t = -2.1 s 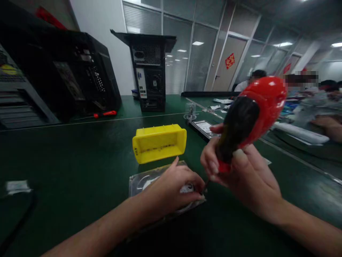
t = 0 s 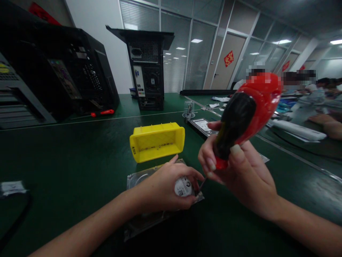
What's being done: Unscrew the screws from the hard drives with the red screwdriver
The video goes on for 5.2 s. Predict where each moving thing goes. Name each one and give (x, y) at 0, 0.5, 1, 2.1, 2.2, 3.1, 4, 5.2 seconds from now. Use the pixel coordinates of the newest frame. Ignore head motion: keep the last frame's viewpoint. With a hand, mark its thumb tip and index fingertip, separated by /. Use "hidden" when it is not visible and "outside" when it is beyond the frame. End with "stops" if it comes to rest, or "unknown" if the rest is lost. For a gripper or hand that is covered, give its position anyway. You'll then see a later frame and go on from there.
left hand: (194, 200)/(205, 184) (194, 198)/(205, 183) (200, 196)/(207, 183) (204, 194)/(203, 190) (204, 193)/(203, 190) (204, 193)/(204, 190) (204, 193)/(205, 191) (204, 196)/(203, 194)
right hand: (229, 146)/(213, 140) (228, 148)/(213, 140) (226, 146)/(208, 127) (227, 151)/(214, 144) (227, 150)/(215, 147) (229, 150)/(216, 145) (228, 151)/(213, 149) (226, 156)/(213, 152)

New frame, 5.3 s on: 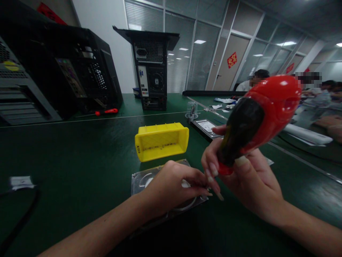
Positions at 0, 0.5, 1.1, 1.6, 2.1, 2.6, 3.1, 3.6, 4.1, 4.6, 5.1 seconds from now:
right hand: (235, 158)/(223, 155) (238, 156)/(227, 155) (238, 157)/(224, 154) (237, 159)/(223, 150) (239, 157)/(209, 137) (236, 163)/(211, 145) (235, 159)/(211, 142) (232, 160)/(208, 139) stops

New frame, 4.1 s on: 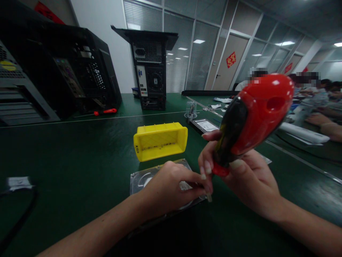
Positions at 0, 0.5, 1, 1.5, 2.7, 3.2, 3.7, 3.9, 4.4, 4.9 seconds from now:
right hand: (232, 159)/(206, 137) (232, 162)/(207, 138) (231, 161)/(205, 138) (232, 160)/(207, 137) (231, 162)/(207, 141) (227, 162)/(210, 143) (229, 162)/(209, 142) (227, 162)/(205, 142) (225, 163)/(207, 142) (229, 162)/(208, 142)

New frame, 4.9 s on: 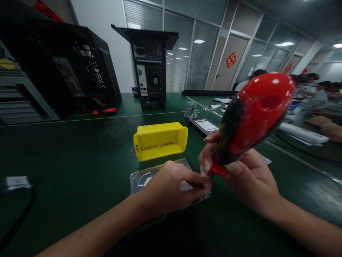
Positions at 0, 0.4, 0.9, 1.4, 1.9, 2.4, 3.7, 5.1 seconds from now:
right hand: (228, 161)/(208, 142) (225, 170)/(210, 148) (224, 163)/(210, 143) (224, 162)/(209, 142) (224, 161)/(208, 142) (221, 164)/(210, 147) (220, 166)/(211, 145) (220, 166)/(208, 144)

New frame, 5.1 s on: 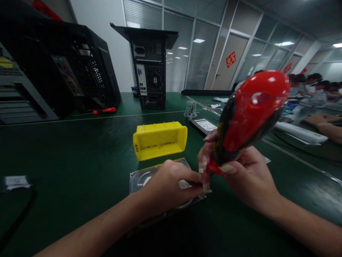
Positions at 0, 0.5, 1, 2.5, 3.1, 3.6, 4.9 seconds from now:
red and black screwdriver: (246, 122) (236, 122) stops
right hand: (221, 165)/(208, 143) (230, 156)/(204, 136) (228, 161)/(206, 142) (229, 164)/(207, 142) (225, 167)/(208, 143) (224, 166)/(209, 145) (224, 167)/(213, 146)

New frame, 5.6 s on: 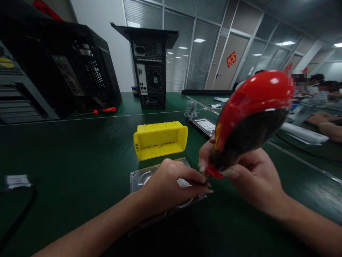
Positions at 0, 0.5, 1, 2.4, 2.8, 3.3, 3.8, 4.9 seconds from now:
red and black screwdriver: (246, 124) (241, 123) (244, 122) (239, 122) (243, 121) (239, 122) (249, 123) (238, 120)
right hand: (219, 169)/(214, 145) (225, 166)/(202, 138) (224, 170)/(207, 146) (221, 161)/(206, 143) (205, 166)/(209, 145) (229, 153)/(206, 136) (216, 167)/(212, 150) (224, 156)/(207, 140)

